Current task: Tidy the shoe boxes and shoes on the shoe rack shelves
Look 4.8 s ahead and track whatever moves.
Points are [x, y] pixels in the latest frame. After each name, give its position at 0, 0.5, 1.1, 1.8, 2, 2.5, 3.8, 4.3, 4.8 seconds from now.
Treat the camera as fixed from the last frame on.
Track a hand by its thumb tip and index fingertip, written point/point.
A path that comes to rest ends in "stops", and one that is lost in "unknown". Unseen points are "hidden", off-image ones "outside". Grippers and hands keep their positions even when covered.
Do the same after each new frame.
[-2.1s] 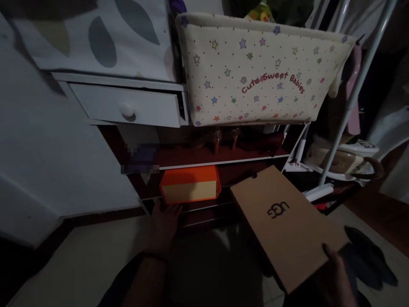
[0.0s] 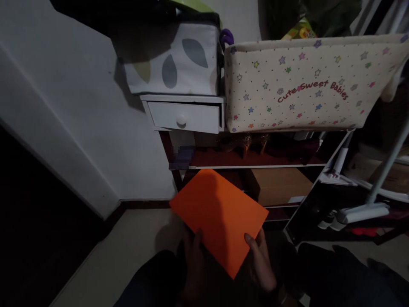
orange shoe box: [219, 218] [222, 188] stops
right hand: [249, 230]/[255, 214] [224, 215]/[229, 204] [251, 221]/[255, 239] [320, 192]/[304, 223] [320, 191]/[305, 222] [300, 192]/[289, 189] [293, 194]/[293, 179] [287, 194]/[289, 178] [311, 178]/[302, 172]

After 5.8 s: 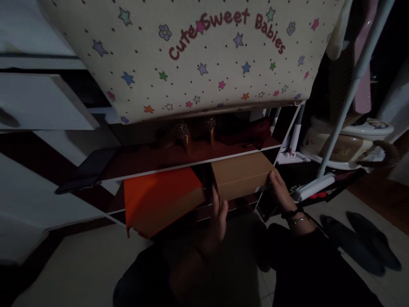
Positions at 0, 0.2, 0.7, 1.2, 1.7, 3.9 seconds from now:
left hand: [223, 197]/[213, 184] [223, 208]/[212, 193] [218, 188]/[210, 178] [220, 184]/[213, 174] [220, 185]/[213, 173] [118, 225]/[135, 209]
right hand: [271, 172]/[265, 166] [274, 182]/[269, 173] [264, 171]/[258, 165] [264, 171]/[261, 164] [261, 176]/[262, 167] [193, 200]/[193, 187]

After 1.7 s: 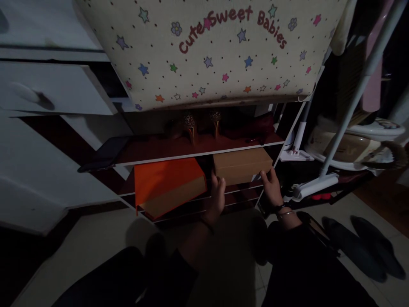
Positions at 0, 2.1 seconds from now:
left hand: [221, 176]/[215, 165] [128, 203]/[142, 192]
right hand: [261, 171]/[263, 163] [194, 187]/[195, 177]

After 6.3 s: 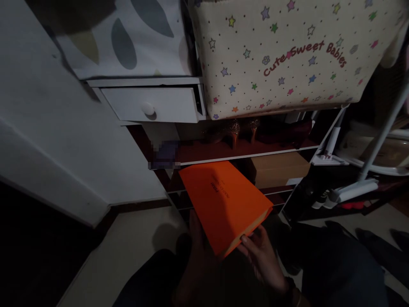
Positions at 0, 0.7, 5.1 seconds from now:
orange shoe box: [225, 205] [215, 199] [218, 178]
right hand: [245, 236]/[251, 223] [250, 224]/[250, 213] [297, 162]/[290, 161]

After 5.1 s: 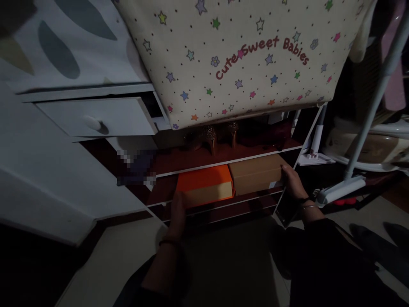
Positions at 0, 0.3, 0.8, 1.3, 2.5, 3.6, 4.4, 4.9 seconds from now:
glittery gold high-heeled shoe: [211, 136] [211, 136] [211, 136] [198, 140] [189, 146] [185, 146] [179, 146] [179, 146]
glittery gold high-heeled shoe: [233, 131] [233, 131] [233, 131] [233, 131] [226, 135] [208, 143] [203, 144] [204, 143]
left hand: [178, 190]/[185, 192] [178, 191]/[181, 188] [214, 151]/[196, 140] [210, 142]/[195, 138] [198, 149]/[187, 139] [195, 150]/[187, 139] [187, 156]/[184, 147] [187, 157]/[183, 146]
right hand: [281, 165]/[276, 164] [290, 166]/[287, 163] [309, 166]/[308, 167] [312, 168]/[309, 167] [217, 136]/[221, 135] [196, 154]/[206, 140] [195, 157]/[203, 143] [197, 157]/[204, 145]

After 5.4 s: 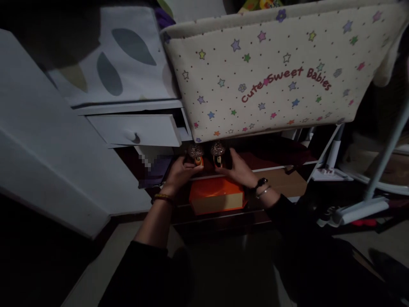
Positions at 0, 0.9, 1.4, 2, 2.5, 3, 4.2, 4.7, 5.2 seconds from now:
dark red shoe: hidden [289, 150] [280, 148] [248, 150] stops
dark red shoe: [293, 153] [293, 153] [296, 151] [292, 149] [289, 146] [274, 145] hidden [263, 148] hidden
left hand: [202, 167]/[193, 159] [305, 168]/[277, 150] [298, 153]/[274, 139] [263, 151]/[246, 142] [260, 157]/[245, 145] [260, 157]/[246, 145] [260, 154]/[247, 148] stops
right hand: [216, 170]/[223, 149] [320, 149]/[303, 151] [320, 148]/[309, 144] unknown

